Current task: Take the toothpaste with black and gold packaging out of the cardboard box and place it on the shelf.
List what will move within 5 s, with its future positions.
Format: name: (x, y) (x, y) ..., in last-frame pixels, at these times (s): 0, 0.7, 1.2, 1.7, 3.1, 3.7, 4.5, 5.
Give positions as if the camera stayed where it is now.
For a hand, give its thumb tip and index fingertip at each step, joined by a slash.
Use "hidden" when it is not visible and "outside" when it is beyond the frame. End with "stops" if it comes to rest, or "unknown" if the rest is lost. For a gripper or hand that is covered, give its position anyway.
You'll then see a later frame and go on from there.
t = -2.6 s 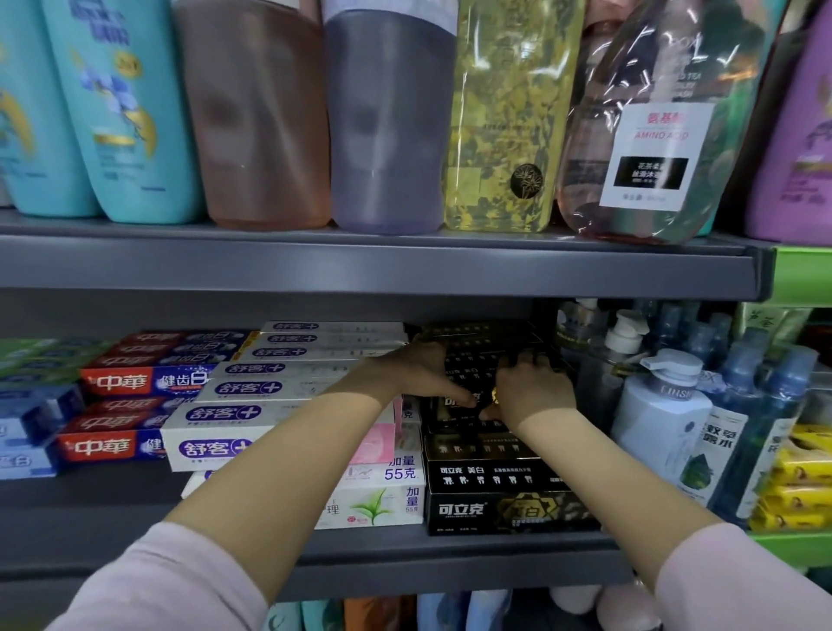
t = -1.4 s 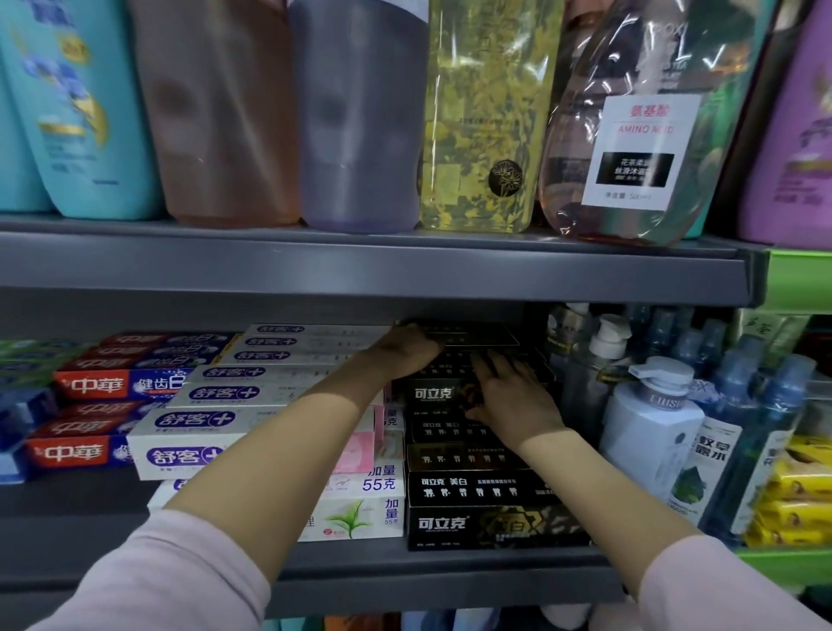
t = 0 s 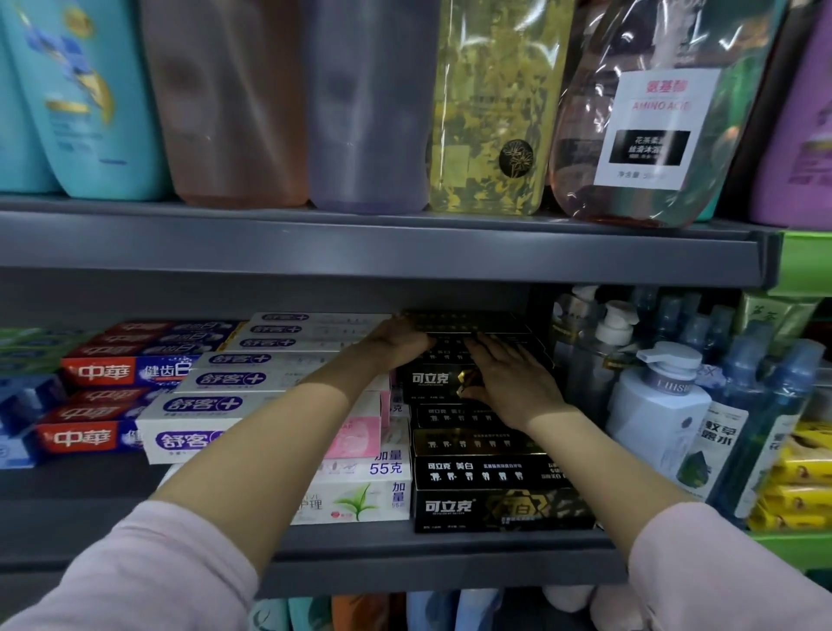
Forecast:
black and gold toothpaste box: (468, 377) (481, 381) (481, 381) (476, 376) (482, 377) (500, 381) stops
left hand: (435, 337)/(432, 332) (413, 386)/(413, 346) (417, 395)/(412, 349) (411, 355)/(411, 366) (375, 337)/(378, 327) (298, 370)/(244, 370) (248, 376)/(246, 362) (232, 365)/(241, 350)
right hand: (458, 382)/(463, 328) (440, 473)/(464, 413) (439, 500)/(456, 411) (446, 391)/(471, 336) (421, 388)/(426, 327) (301, 443)/(335, 363) (303, 385)/(337, 353) (302, 373)/(334, 346)

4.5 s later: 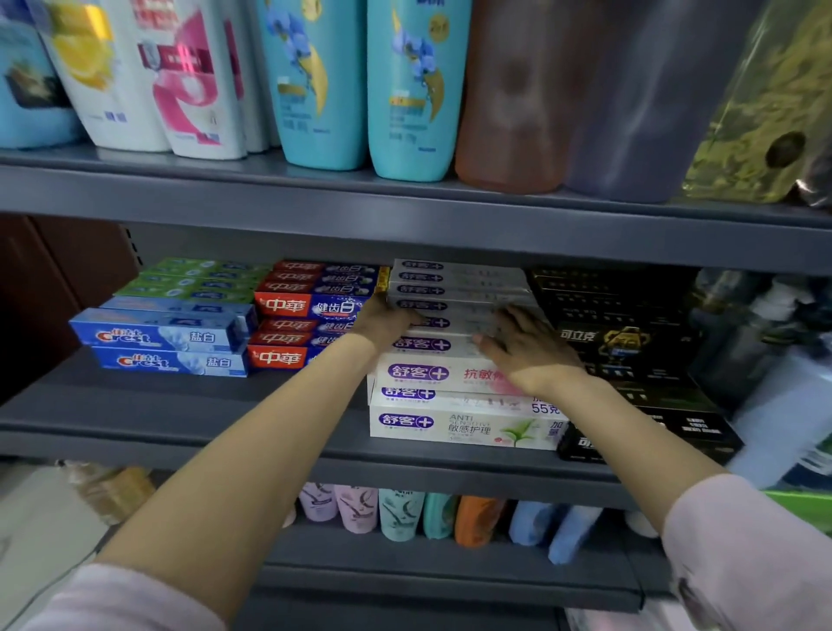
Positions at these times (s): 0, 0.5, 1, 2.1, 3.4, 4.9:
left hand: (422, 320)/(410, 306) (407, 309)/(407, 295) (400, 329)/(399, 349) (398, 326)/(394, 333) (263, 331)/(272, 314) (146, 326)/(109, 304)
right hand: (476, 331)/(491, 304) (474, 322)/(488, 297) (437, 397)/(459, 309) (454, 374)/(466, 312) (337, 341)/(341, 331) (203, 346)/(237, 303)

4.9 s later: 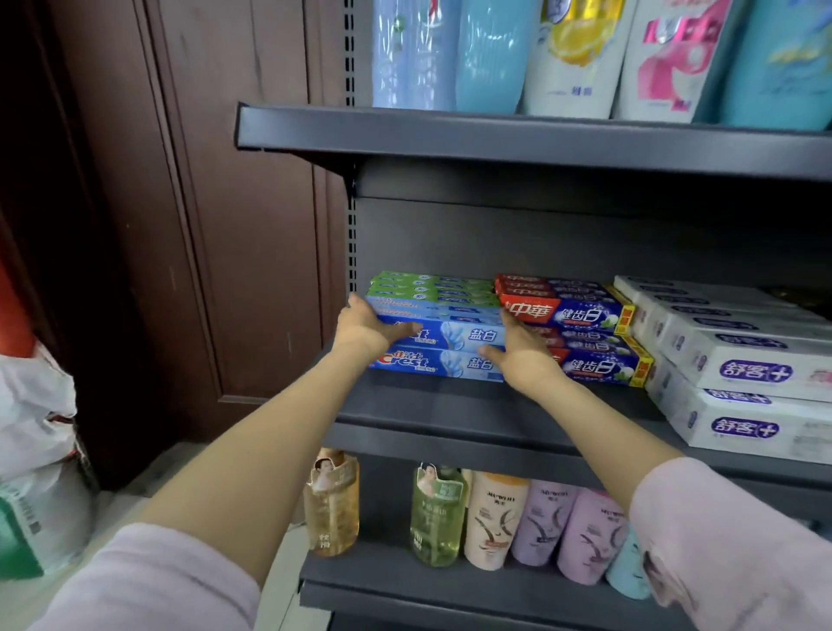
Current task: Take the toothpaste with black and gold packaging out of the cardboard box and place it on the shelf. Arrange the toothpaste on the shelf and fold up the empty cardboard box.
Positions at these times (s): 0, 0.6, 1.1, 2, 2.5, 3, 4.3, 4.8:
left hand: (421, 323)/(367, 304) (385, 288)/(385, 295) (380, 296)/(387, 292) (401, 355)/(392, 293) (401, 352)/(393, 293) (408, 345)/(410, 287) outside outside
right hand: (479, 344)/(501, 305) (425, 330)/(462, 286) (423, 334)/(459, 286) (461, 358)/(480, 300) (459, 357)/(480, 303) (458, 355)/(473, 292) outside outside

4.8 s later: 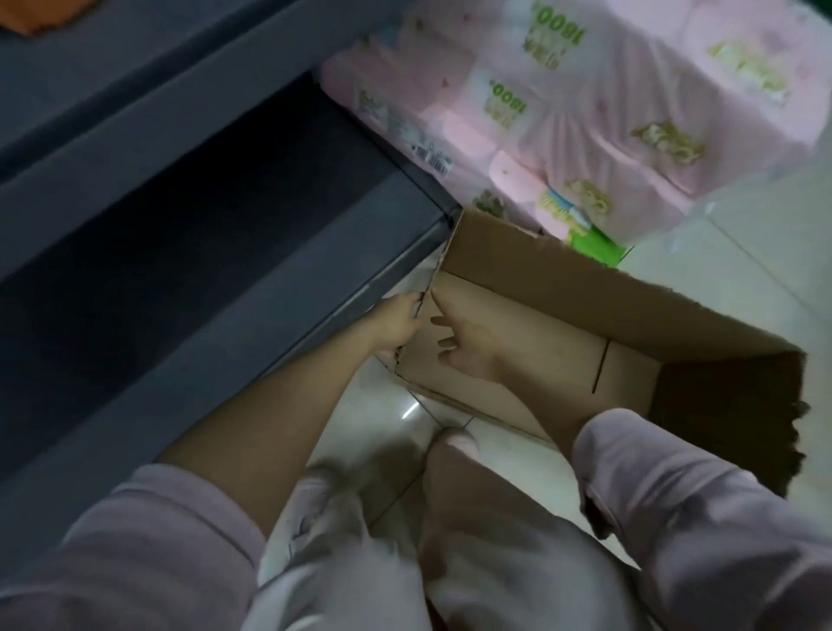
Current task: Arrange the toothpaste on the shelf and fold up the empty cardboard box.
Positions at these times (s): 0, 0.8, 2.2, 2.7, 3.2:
open brown cardboard box: (598, 364) outside outside outside outside
left hand: (428, 319)/(435, 304) (775, 247)/(729, 269) outside outside outside
right hand: (440, 354)/(442, 293) (666, 375)/(677, 258) outside outside outside

